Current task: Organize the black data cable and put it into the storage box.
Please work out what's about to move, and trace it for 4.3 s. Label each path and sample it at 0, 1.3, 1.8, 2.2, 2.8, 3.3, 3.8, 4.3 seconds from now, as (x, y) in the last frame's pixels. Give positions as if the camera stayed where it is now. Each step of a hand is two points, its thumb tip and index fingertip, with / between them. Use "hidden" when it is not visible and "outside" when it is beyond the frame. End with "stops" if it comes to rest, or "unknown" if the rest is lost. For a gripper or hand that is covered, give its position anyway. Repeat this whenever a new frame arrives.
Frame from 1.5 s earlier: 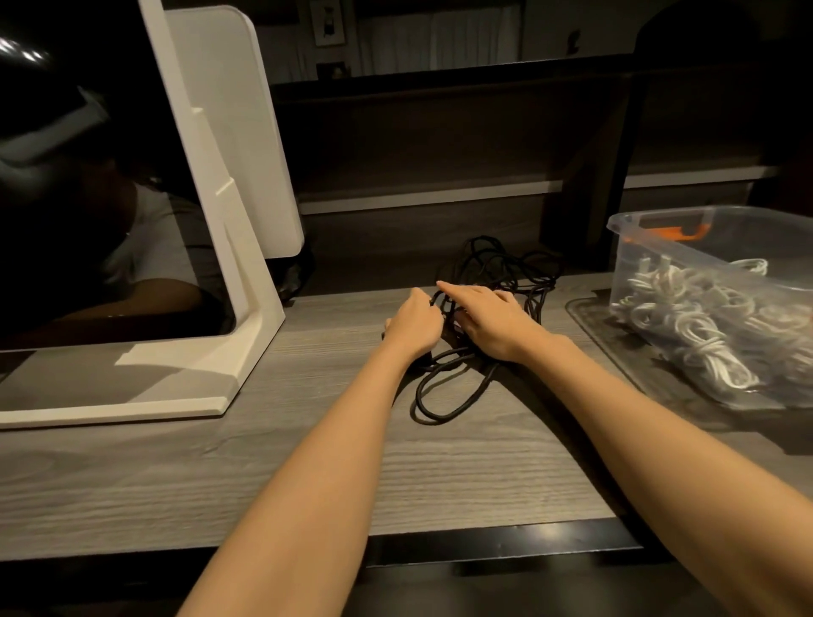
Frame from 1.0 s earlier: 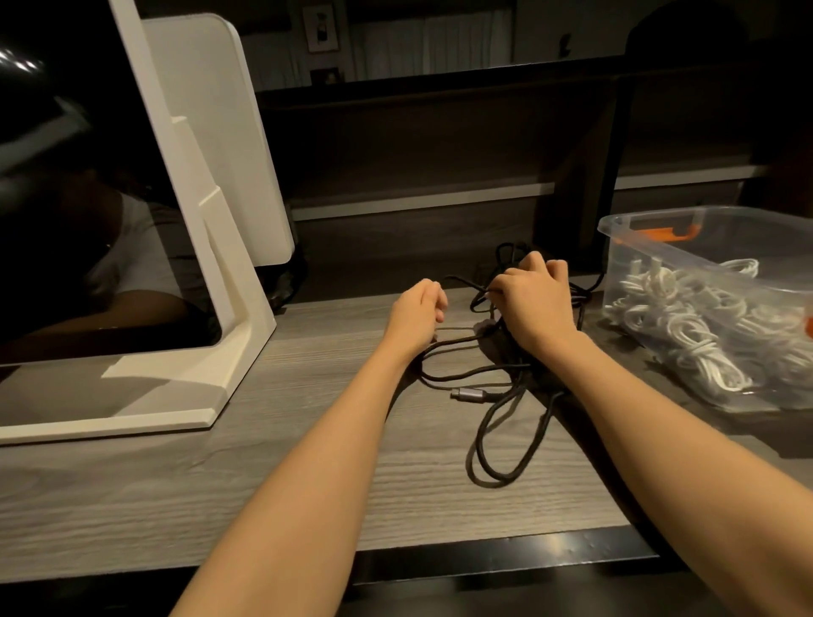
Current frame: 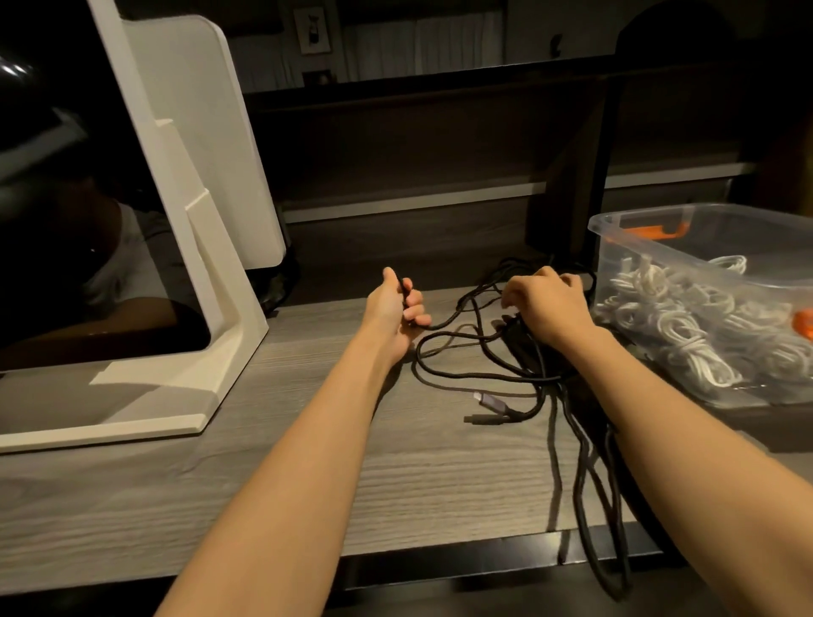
black data cable: (508, 356) (498, 364) (507, 346) (511, 352) (500, 345) (498, 344) (496, 334) (477, 318)
left hand: (387, 272)/(413, 285) (427, 276)/(450, 295) (404, 275)/(434, 279) (395, 275)/(413, 292) (449, 274)/(463, 320) (463, 285)/(459, 315) (420, 269)/(449, 276) (401, 270)/(431, 272)
right hand: (513, 291)/(501, 297) (453, 327)/(454, 335) (486, 305)/(504, 317) (484, 328)/(484, 322) (453, 296)/(464, 294) (469, 308)/(459, 303) (479, 293)/(481, 321) (453, 352)/(468, 352)

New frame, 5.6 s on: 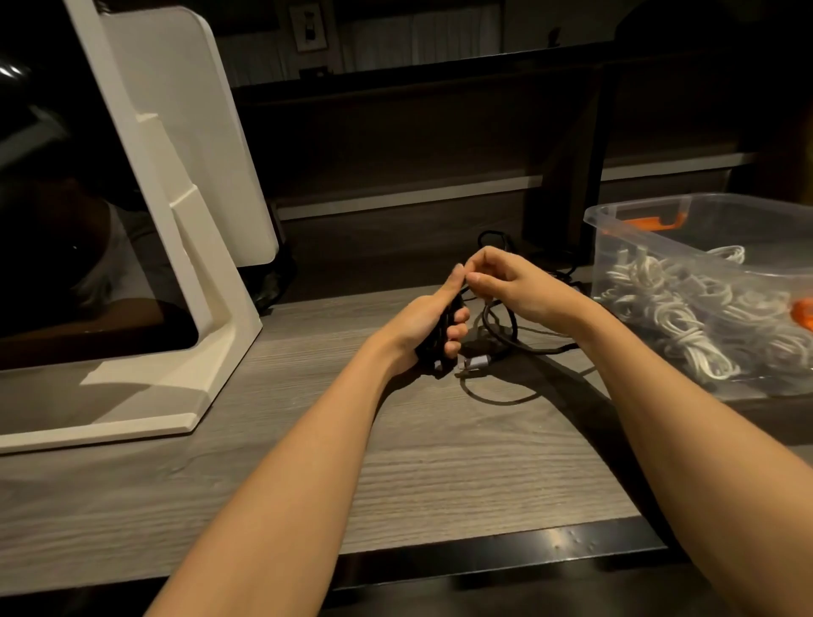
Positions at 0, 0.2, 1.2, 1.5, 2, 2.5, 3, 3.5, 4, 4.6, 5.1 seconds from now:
black data cable: (451, 328) (435, 326) (426, 333) (443, 327) (444, 325) (442, 320) (428, 312) (422, 322) (446, 321) (459, 298) (433, 316)
left hand: (464, 266)/(466, 315) (439, 261)/(453, 303) (412, 253)/(427, 306) (449, 258)/(469, 306) (457, 267)/(465, 306) (453, 264)/(480, 268) (416, 258)/(439, 279) (417, 260)/(428, 298) (456, 268)/(461, 324) (487, 294)/(452, 335) (428, 260)/(462, 282)
right hand: (463, 275)/(456, 277) (467, 299)/(464, 314) (462, 297)/(463, 296) (454, 279)/(448, 282) (474, 277)/(465, 292) (470, 290)/(472, 310) (517, 292)/(501, 294) (475, 298)/(466, 312) (470, 307)/(462, 297) (482, 278)/(489, 272) (483, 269)/(486, 292)

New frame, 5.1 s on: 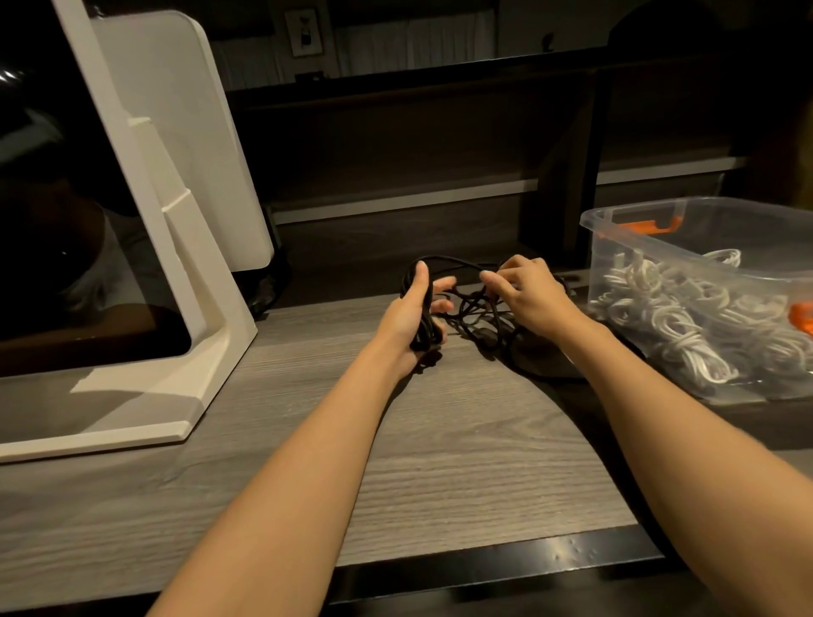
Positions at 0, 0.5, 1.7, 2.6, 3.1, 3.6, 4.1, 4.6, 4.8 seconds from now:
black data cable: (429, 321) (430, 312) (419, 332) (433, 328) (423, 310) (416, 317) (463, 325) (460, 317) (465, 306)
left hand: (424, 264)/(459, 286) (406, 259)/(442, 270) (414, 264)/(430, 305) (442, 262)/(452, 306) (393, 256)/(441, 252) (399, 263)/(417, 292) (467, 259)/(490, 313) (472, 263)/(476, 303) (470, 263)/(489, 295)
right hand: (480, 273)/(483, 296) (484, 299)/(485, 295) (464, 294)/(468, 279) (471, 289)/(462, 285) (488, 306)/(486, 317) (490, 283)/(496, 285) (477, 275)/(471, 258) (502, 283)/(481, 276) (513, 303)/(492, 292)

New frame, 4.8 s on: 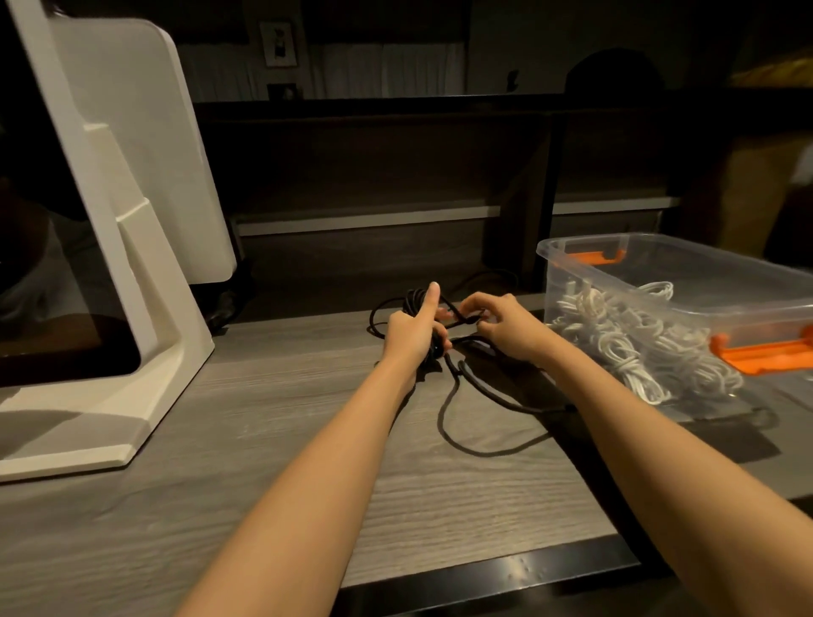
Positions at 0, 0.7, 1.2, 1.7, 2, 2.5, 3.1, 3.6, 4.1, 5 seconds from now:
black data cable: (429, 326) (421, 329) (450, 338) (449, 329) (433, 328) (425, 315) (410, 325) (440, 321) (391, 336) (418, 329)
left hand: (435, 285)/(453, 316) (408, 281)/(426, 309) (469, 290)/(464, 340) (473, 290)/(466, 328) (427, 277)/(461, 282) (411, 266)/(447, 288) (433, 295)/(447, 315) (482, 327)/(462, 344) (412, 317)/(408, 324) (449, 306)/(457, 289)
right hand: (475, 324)/(455, 313) (494, 314)/(493, 306) (471, 300)/(477, 318) (482, 279)/(486, 302) (463, 309)/(463, 332) (480, 319)/(474, 308) (478, 310)/(480, 301) (464, 305)/(455, 293) (481, 309)/(470, 306) (450, 327)/(456, 348)

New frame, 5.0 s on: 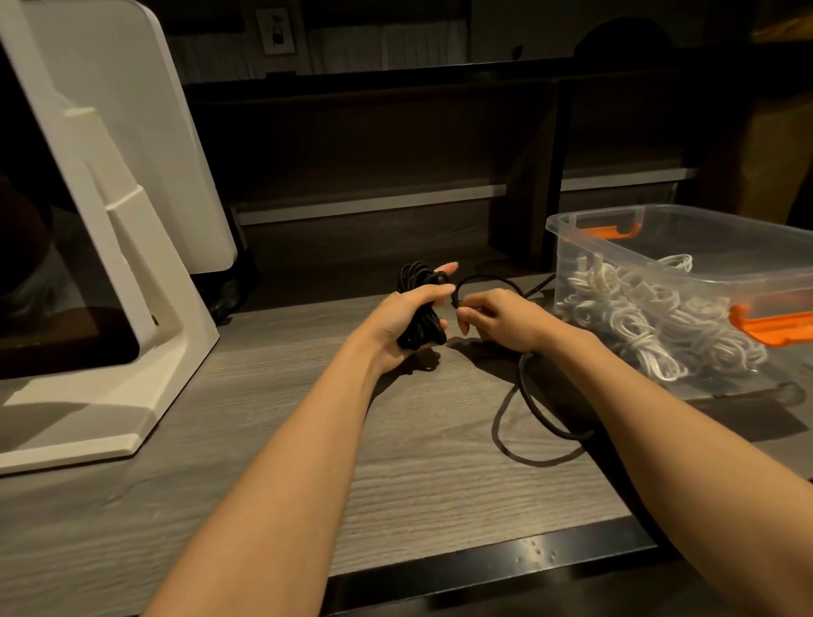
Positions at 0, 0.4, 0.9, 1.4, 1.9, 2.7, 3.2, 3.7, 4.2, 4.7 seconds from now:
black data cable: (422, 312) (407, 304) (404, 312) (399, 305) (428, 324) (430, 318) (428, 310) (392, 308) (434, 325) (437, 315)
left hand: (453, 287)/(461, 269) (417, 279)/(419, 285) (417, 293)/(428, 291) (414, 277)/(415, 286) (457, 274)/(443, 324) (448, 271)/(447, 308) (424, 261)/(443, 286) (386, 263)/(399, 294) (458, 281)/(455, 320) (437, 257)/(470, 305)
right hand: (455, 309)/(461, 331) (459, 330)/(453, 338) (459, 310)/(453, 322) (470, 338)/(472, 338) (468, 294)/(471, 313) (476, 288)/(469, 302) (460, 328)/(473, 350) (469, 359)/(476, 382) (492, 243)/(492, 272) (495, 240)/(491, 261)

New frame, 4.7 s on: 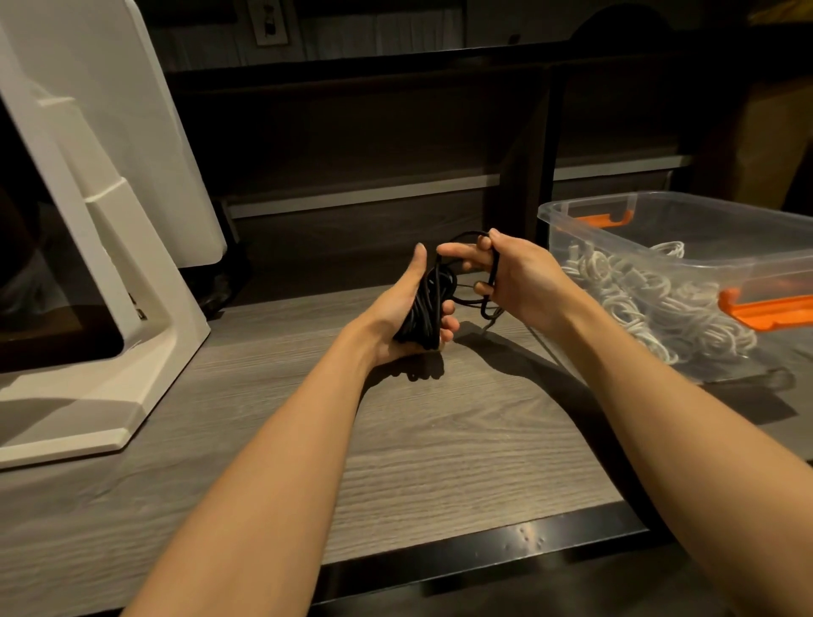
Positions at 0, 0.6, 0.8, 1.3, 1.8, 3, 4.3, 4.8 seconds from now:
black data cable: (428, 305) (423, 303) (436, 301) (405, 296) (444, 306) (418, 298) (433, 291) (436, 305)
left hand: (427, 247)/(461, 295) (441, 263)/(457, 290) (457, 267)/(473, 277) (419, 269)/(416, 278) (487, 328)/(470, 332) (429, 271)/(451, 253) (452, 286)/(457, 273) (457, 310)/(451, 309)
right hand: (485, 229)/(481, 250) (461, 265)/(471, 303) (452, 272)/(459, 310) (483, 301)/(477, 299) (471, 296)/(465, 248) (463, 286)/(462, 313) (496, 270)/(490, 285) (483, 302)/(481, 293)

